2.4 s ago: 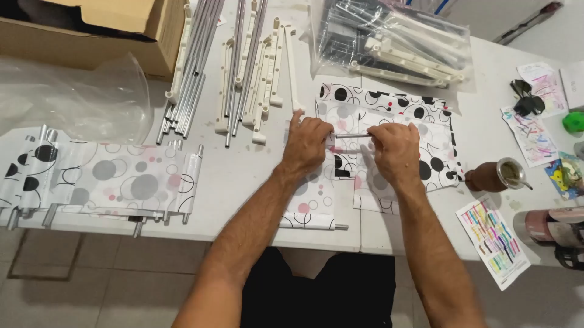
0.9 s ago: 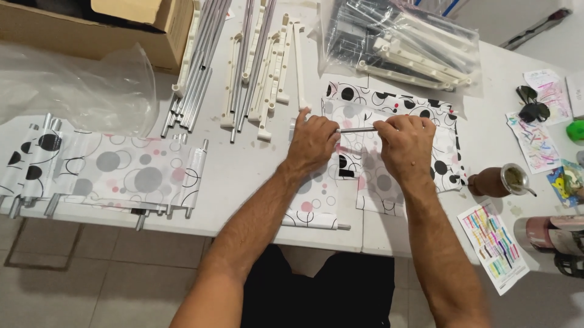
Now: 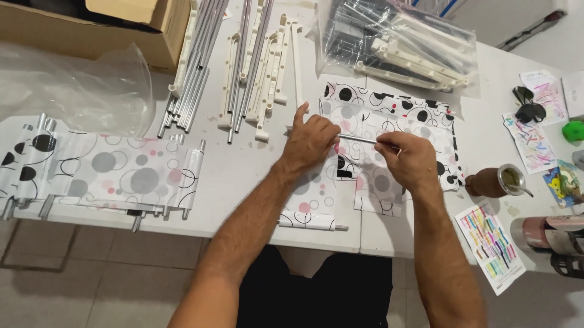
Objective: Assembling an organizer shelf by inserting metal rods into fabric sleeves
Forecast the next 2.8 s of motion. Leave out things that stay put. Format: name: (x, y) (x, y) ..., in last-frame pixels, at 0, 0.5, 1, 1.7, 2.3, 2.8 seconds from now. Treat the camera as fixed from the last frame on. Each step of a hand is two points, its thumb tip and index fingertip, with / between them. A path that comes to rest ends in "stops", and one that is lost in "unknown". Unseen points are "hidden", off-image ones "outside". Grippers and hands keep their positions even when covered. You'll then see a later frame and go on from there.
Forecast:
narrow circle-patterned fabric sleeve: (310, 185) (314, 187) (308, 190) (298, 222) (126, 214) (147, 184)
short metal rod: (354, 138) (324, 140) (319, 137) (268, 167) (45, 174) hidden
left hand: (341, 137)/(337, 134) (346, 143)/(342, 141) (317, 139)/(326, 138) (267, 181)/(264, 171) (61, 178)/(45, 148) (318, 223)/(322, 217)
right hand: (378, 145)/(378, 138) (347, 131)/(350, 118) (328, 218)/(330, 206) (332, 226)/(336, 208) (215, 216)/(215, 185) (317, 286)/(295, 215)

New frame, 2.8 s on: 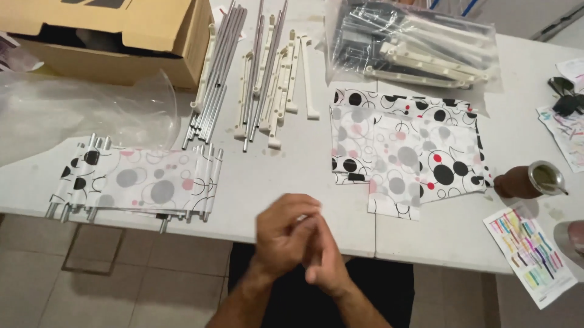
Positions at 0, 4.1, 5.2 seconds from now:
left hand: (311, 215)/(315, 210) (395, 186)/(396, 185) (346, 222)/(347, 210)
right hand: (311, 275)/(297, 212) (352, 230)/(339, 209) (394, 218)/(418, 189)

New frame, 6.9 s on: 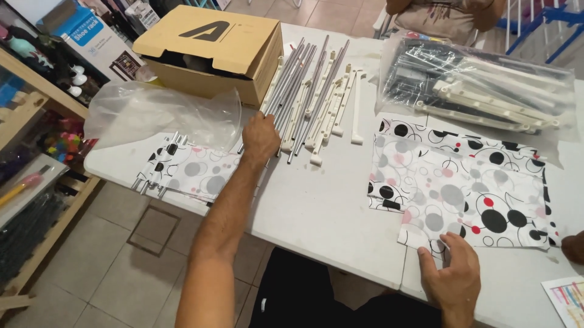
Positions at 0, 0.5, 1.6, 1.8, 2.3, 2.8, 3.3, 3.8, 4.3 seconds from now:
narrow circle-patterned fabric sleeve: (436, 200) (436, 200) (436, 200) (436, 200) (436, 205) (429, 204) (373, 220) (329, 229) (332, 233)
short metal rod: hidden hidden hidden (264, 124) (290, 130) (474, 263) (471, 259) (460, 255) (453, 253)
short metal rod: hidden hidden hidden (266, 126) (294, 131) (474, 268) (473, 267) (464, 265) (454, 262)
left hand: (272, 132)/(271, 127) (265, 136)/(266, 132) (266, 130)/(263, 131) (269, 138)/(267, 134) (292, 146)/(295, 152) (442, 264)/(436, 258) (371, 273)/(373, 254) (331, 186)/(333, 176) (332, 192)/(341, 181)
right hand: (423, 251)/(442, 238) (422, 253)/(441, 240) (421, 252)/(436, 243) (422, 252)/(435, 243) (430, 254)/(439, 244) (465, 259)/(449, 249) (473, 256)/(460, 241) (460, 254)/(450, 237) (451, 251)/(441, 234)

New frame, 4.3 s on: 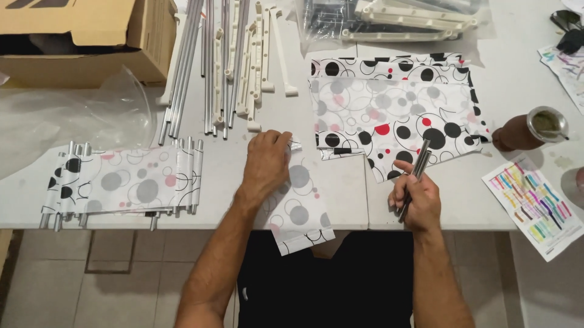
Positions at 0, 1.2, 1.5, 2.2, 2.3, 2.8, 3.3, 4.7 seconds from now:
narrow circle-patterned fabric sleeve: (296, 196) (294, 198) (292, 198) (291, 196) (292, 196) (291, 197) (302, 199) (336, 154)
short metal rod: (412, 178) (357, 161) (349, 155) (348, 152) (348, 152) (343, 151) (342, 154) (326, 109)
short metal rod: (415, 186) (370, 163) (363, 155) (361, 151) (361, 152) (359, 151) (368, 158) (403, 186)
left hand: (283, 154)/(289, 139) (314, 167)/(312, 158) (321, 172)/(311, 158) (320, 174)/(309, 160) (320, 174)/(310, 160) (311, 158)/(312, 155) (333, 158)/(331, 154) (351, 204)/(352, 185)
right hand: (410, 176)/(397, 163) (362, 161)/(354, 159) (353, 154)/(345, 151) (349, 153)/(342, 149) (349, 153)/(341, 149) (351, 151)/(345, 148) (364, 160)/(358, 155) (402, 187)/(396, 178)

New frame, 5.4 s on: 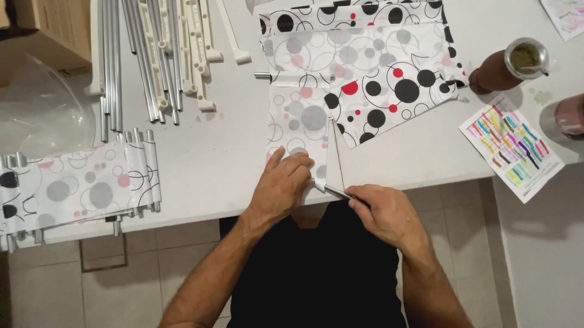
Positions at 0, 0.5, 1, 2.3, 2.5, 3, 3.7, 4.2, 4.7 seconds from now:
narrow circle-patterned fabric sleeve: (298, 130) (298, 131) (298, 132) (295, 129) (295, 130) (297, 134) (286, 144) (241, 169) (117, 188)
short metal rod: (292, 78) (292, 78) (292, 78) (295, 79) (295, 81) (292, 88) (282, 102) (277, 124) (187, 163)
short metal rod: (351, 199) (353, 198) (349, 202) (339, 184) (334, 182) (310, 182) (276, 192) (188, 218) (7, 232)
left hand: (314, 182)/(306, 180) (320, 190)/(312, 178) (319, 187)/(313, 176) (311, 180)/(308, 178) (315, 182)/(307, 176) (324, 183)/(313, 179) (307, 195)/(300, 193) (206, 227)/(212, 229) (34, 231)/(45, 236)
right hand: (349, 201)/(345, 191) (349, 197)/(344, 187) (345, 205)/(340, 193) (341, 184)/(335, 175) (337, 183)/(333, 172) (333, 185)/(333, 167) (309, 170)/(314, 145) (288, 141)/(290, 131) (175, 184)/(174, 165)

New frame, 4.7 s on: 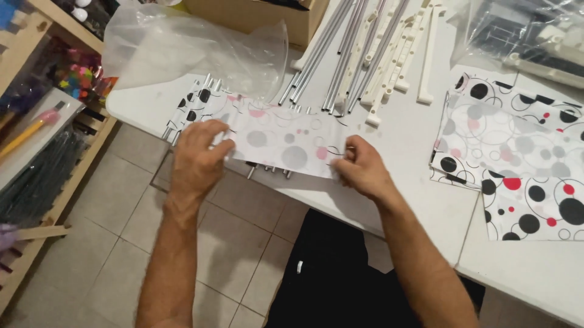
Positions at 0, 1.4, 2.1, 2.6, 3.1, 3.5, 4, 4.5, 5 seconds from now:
narrow circle-patterned fabric sleeve: (278, 141) (250, 127) stops
short metal rod: hidden (348, 30) (346, 44) (349, 62) (326, 61) (309, 65) (309, 122) (323, 108) (338, 73)
white plastic side bracket: (316, 32) (316, 32) (316, 32) (316, 32) (342, 23) (346, 35) stops
left hand: (229, 140)/(230, 147) (349, 45)/(345, 25) (349, 57)/(339, 52) (341, 70)/(341, 69) (329, 68)/(328, 63) (310, 76)/(304, 79) (313, 141)/(303, 121) (326, 120)/(313, 114) (341, 89)/(325, 84)
right hand: (336, 165)/(338, 150) (498, 243)/(500, 244) stops

